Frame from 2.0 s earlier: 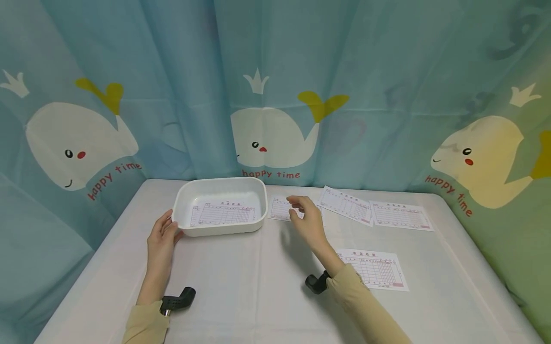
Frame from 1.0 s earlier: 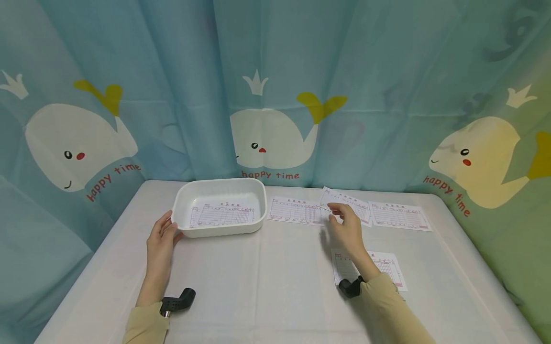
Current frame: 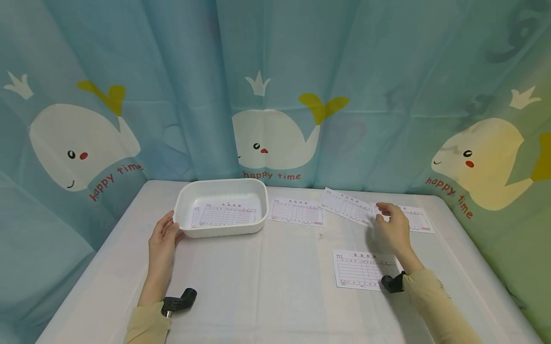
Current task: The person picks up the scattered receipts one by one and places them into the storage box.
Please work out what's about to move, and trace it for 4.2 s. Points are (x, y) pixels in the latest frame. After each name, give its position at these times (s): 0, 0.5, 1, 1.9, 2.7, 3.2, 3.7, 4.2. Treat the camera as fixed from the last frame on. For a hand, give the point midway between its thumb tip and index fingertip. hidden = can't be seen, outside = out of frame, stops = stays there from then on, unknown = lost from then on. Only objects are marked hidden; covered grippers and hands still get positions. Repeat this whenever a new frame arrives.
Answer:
white receipt with red print: (411, 218) (411, 218) (411, 218) (399, 216) stops
right hand: (380, 210) (398, 207) (406, 208) (415, 215) (416, 217) (415, 215) (416, 215) (419, 218)

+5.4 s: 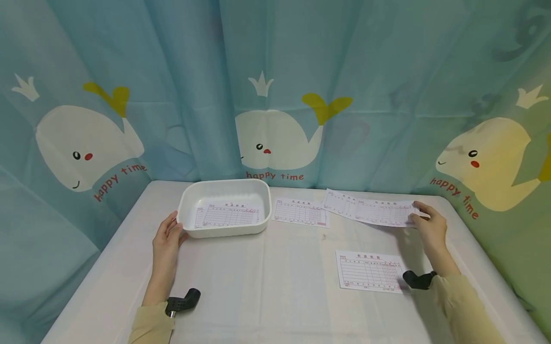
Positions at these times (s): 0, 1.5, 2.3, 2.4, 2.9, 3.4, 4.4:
white receipt with red print: (387, 213) (340, 198) (286, 198) (279, 199) (252, 202) (237, 206) (227, 209)
right hand: (416, 209) (372, 194) (315, 195) (308, 195) (279, 195) (260, 197) (246, 197)

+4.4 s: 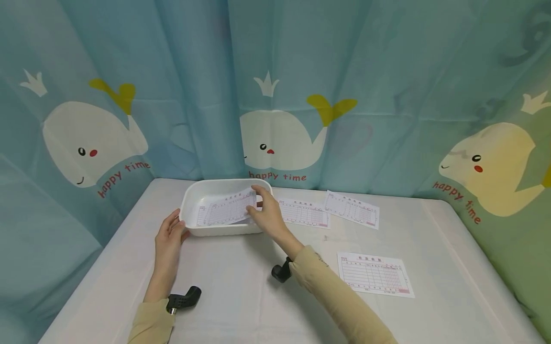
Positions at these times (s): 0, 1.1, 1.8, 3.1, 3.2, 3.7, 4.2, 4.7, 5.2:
right hand: (249, 196) (268, 198) (287, 212) (353, 239) (359, 241) (389, 246) (399, 252) (398, 260) (393, 270)

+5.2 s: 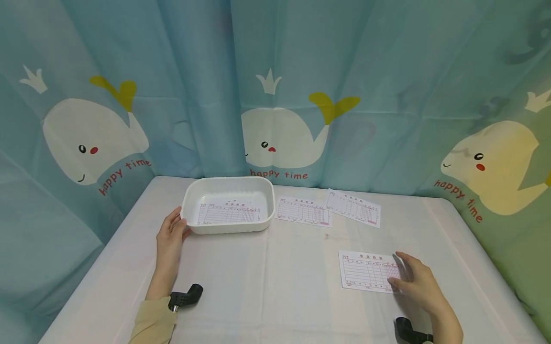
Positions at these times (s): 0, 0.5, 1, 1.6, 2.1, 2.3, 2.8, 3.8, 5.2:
white receipt with red print: (376, 271) (376, 272) (375, 272) (370, 273) (357, 267) (349, 266) (335, 260) (313, 226) (256, 204)
right hand: (394, 268) (393, 269) (392, 265) (398, 255) (386, 245) (378, 245) (361, 239) (345, 216) (280, 190)

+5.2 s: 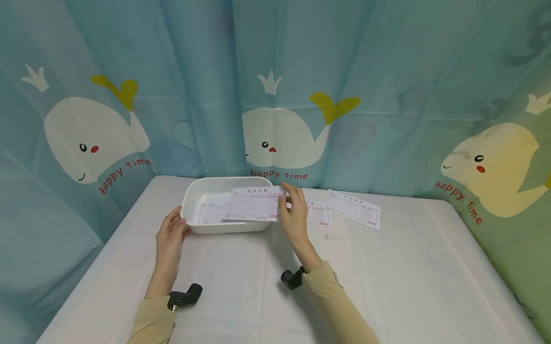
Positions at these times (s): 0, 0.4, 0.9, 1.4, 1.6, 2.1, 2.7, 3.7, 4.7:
white receipt with red print: (256, 204) (244, 202) (232, 205) (230, 206) (232, 205) (229, 212) stops
right hand: (280, 190) (266, 187) (247, 187) (252, 186) (256, 185) (262, 185) (286, 188) (336, 192) (368, 198)

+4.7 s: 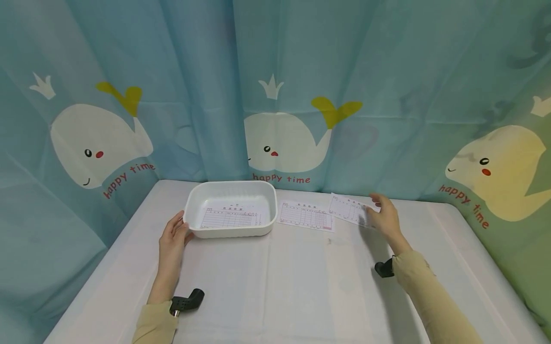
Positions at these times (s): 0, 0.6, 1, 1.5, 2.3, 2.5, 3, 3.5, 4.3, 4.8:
white receipt with red print: (353, 209) (353, 209) (356, 211) (356, 211) (358, 212) (359, 213) (354, 214) (352, 213) (347, 211) (339, 205)
right hand: (372, 201) (373, 208) (376, 212) (377, 214) (379, 214) (380, 214) (380, 212) (379, 208) (380, 208) (375, 204)

